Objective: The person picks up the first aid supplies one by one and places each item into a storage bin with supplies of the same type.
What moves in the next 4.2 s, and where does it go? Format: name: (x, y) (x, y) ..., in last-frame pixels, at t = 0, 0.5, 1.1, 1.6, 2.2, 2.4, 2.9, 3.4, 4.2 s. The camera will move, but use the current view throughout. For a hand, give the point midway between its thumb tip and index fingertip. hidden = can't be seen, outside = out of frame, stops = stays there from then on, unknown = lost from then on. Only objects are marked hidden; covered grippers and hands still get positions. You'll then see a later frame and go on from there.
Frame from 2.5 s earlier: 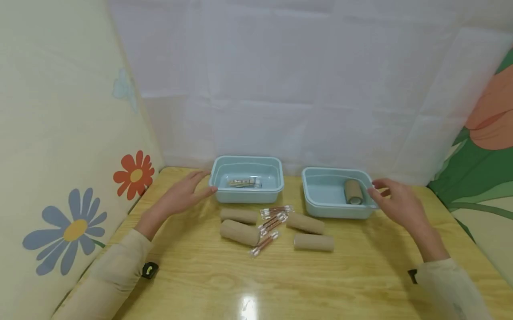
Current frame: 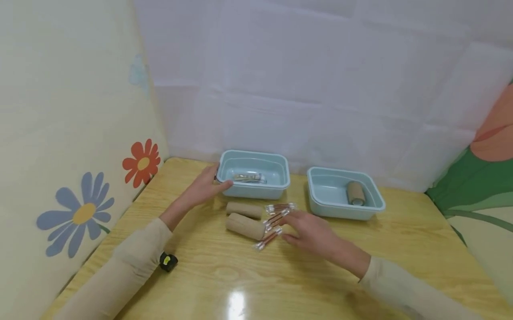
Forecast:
small bunch of cotton swabs: (269, 239) (269, 239) (269, 239) (269, 240) (273, 237) (276, 236) (282, 234) (286, 221) (292, 176)
right hand: (264, 229) (258, 232) (258, 234) (261, 235) (264, 232) (268, 231) (277, 225) (277, 214) (281, 176)

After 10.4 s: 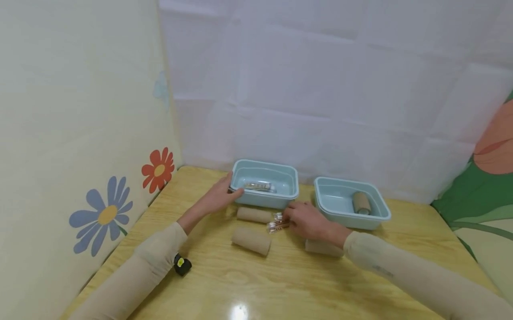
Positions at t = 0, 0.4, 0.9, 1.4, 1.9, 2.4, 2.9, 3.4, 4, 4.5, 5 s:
bunch of brown cotton swabs: (282, 224) (283, 220) (287, 214) (285, 201) (281, 184) (275, 181) (270, 184) (274, 187) stops
right hand: (271, 221) (272, 218) (273, 212) (275, 198) (270, 185) (263, 181) (260, 178) (264, 179) (264, 186) (271, 203) (270, 217)

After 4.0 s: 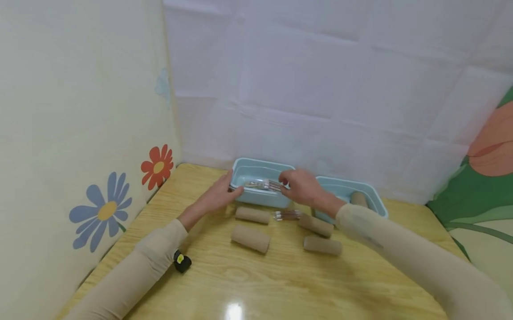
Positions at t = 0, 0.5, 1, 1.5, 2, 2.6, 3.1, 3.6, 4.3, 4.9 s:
right hand: (263, 185) (270, 202) (270, 216) (271, 216) (270, 216) (270, 215) (271, 215) (273, 213) (276, 208) (278, 202)

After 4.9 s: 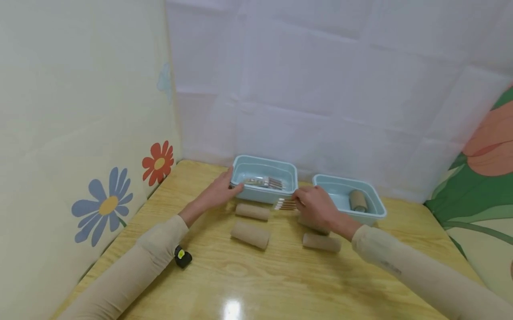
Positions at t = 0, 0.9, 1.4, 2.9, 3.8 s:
bunch of brown cotton swabs: (288, 204) (291, 189) (288, 176) (264, 179) hidden
right hand: (278, 199) (282, 186) (281, 173) (253, 174) (250, 171)

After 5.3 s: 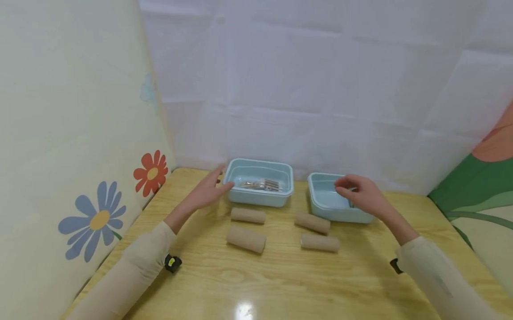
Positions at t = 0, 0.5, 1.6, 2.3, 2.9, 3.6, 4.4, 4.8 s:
slim tan bandage roll: (248, 215) (248, 215) (248, 215) (250, 215) (250, 215) (249, 211) (264, 211) (270, 215)
left hand: (214, 171) (222, 176) (235, 211) (234, 212) (234, 211) (235, 205) (247, 207) (253, 209)
right hand: (317, 186) (345, 191) (349, 198) stops

